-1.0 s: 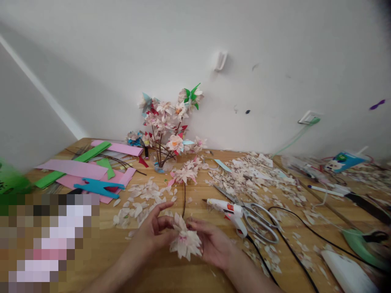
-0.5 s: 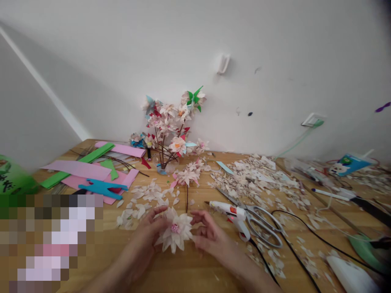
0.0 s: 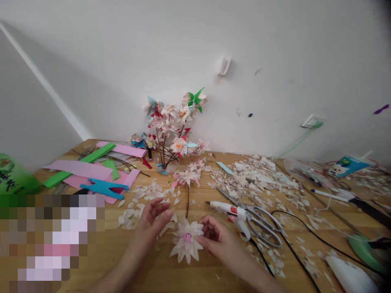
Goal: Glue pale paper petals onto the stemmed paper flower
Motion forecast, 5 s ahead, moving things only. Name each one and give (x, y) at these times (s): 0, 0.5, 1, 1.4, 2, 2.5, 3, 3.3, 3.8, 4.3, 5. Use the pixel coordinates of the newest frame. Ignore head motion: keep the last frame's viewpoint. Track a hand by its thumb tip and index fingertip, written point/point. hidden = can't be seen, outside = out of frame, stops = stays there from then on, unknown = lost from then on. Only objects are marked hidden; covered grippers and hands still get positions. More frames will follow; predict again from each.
pale paper flower with pink center: (187, 239) (189, 241) (193, 242) (190, 243) (198, 252) stops
left hand: (171, 211)/(163, 202) (179, 233)/(184, 219) (150, 194)/(135, 185) (131, 182)/(119, 179) (184, 228)/(174, 203) (189, 239)/(176, 204) (193, 248)/(179, 207) (184, 239)/(173, 201) (149, 188)/(142, 180) (161, 200)/(156, 191) (158, 205)/(160, 190)
right hand: (194, 236)/(199, 231) (194, 241)/(194, 237) (197, 241)/(202, 238) (197, 242)/(201, 234) (188, 239)/(192, 213) (189, 248)/(196, 227) (190, 256)/(202, 234) (220, 264)/(231, 241) (273, 217)/(277, 215) (227, 223)/(225, 212) (227, 208)/(226, 201)

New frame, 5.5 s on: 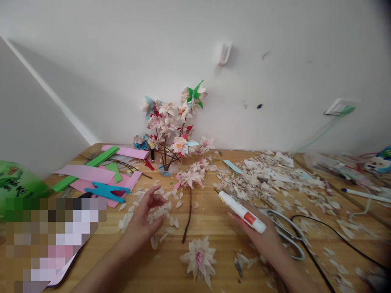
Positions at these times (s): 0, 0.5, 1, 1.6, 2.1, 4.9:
white hot glue gun: (243, 213) (232, 209) (230, 206) (230, 206) (230, 206) (235, 199)
left hand: (163, 213)/(162, 187) (155, 233)/(172, 197) (151, 264)/(183, 211) (139, 255)/(177, 204) (142, 278)/(185, 216) (145, 212)/(144, 197)
right hand: (233, 215)/(232, 205) (230, 213)/(233, 201) (189, 222)/(194, 234) (192, 213)/(197, 225) (206, 241)/(206, 254) (227, 207)/(226, 201)

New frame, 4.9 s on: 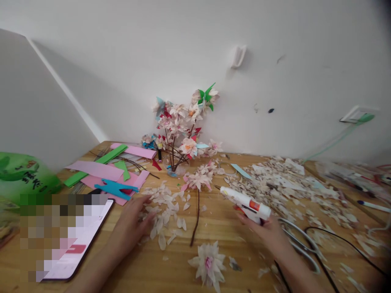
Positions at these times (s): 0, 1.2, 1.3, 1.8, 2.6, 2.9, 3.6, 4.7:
white hot glue gun: (247, 204) (246, 218) (241, 224) (237, 240) (233, 250) (237, 242) (231, 253) (226, 253)
left hand: (154, 212)/(153, 197) (166, 213)/(159, 201) (168, 215)/(161, 206) (174, 227)/(170, 200) (176, 226)/(171, 205) (175, 226)/(169, 207) (179, 221)/(166, 208) (181, 224)/(167, 210)
right hand: (238, 212)/(235, 206) (234, 228)/(230, 217) (231, 235)/(228, 227) (231, 243)/(225, 236) (228, 250)/(225, 250) (228, 242)/(229, 244) (222, 252)/(226, 256) (221, 252)/(231, 260)

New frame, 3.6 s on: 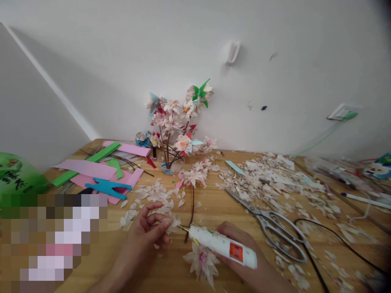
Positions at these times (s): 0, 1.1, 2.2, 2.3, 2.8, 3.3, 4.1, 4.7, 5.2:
left hand: (173, 218)/(160, 206) (174, 221)/(161, 208) stops

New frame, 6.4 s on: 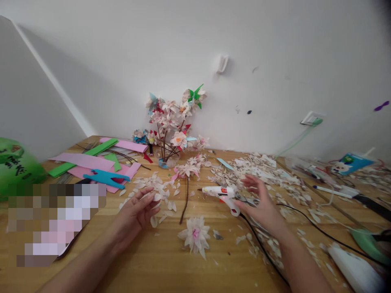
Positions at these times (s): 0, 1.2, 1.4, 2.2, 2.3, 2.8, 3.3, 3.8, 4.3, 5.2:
pale paper flower with pink center: (195, 236) (195, 234) (196, 235) (196, 237) (196, 237) (191, 227) (191, 227) (191, 225) stops
pale paper petal: (157, 196) (184, 230) hidden hidden hidden hidden hidden hidden hidden hidden
left hand: (152, 196)/(152, 187) (173, 233)/(180, 218) (172, 249)/(184, 232) (176, 246)/(195, 233) (176, 250)/(192, 232) (162, 252)/(181, 215) (166, 250)/(185, 212) (164, 241)/(188, 215) (162, 244)/(187, 213) (163, 252)/(185, 212)
right hand: (232, 197)/(243, 177) (207, 231)/(205, 213) (209, 235)/(205, 220) (208, 238)/(207, 223) (208, 237)/(206, 223) (207, 229)/(198, 223) (204, 229)/(196, 223) (204, 227)/(196, 222) stops

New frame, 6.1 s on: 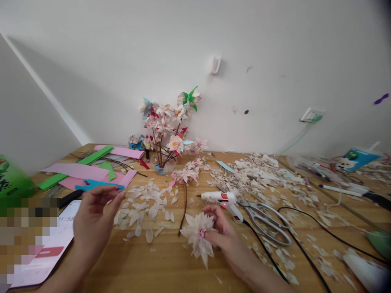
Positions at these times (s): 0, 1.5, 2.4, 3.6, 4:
pale paper flower with pink center: (199, 234) (203, 254) (200, 247) stops
left hand: (127, 191)/(116, 188) (150, 210)/(147, 203) (159, 218)/(156, 218) unknown
right hand: (206, 233)/(205, 214) (210, 244)/(198, 216) (223, 221)/(216, 206) (247, 192)/(242, 192) unknown

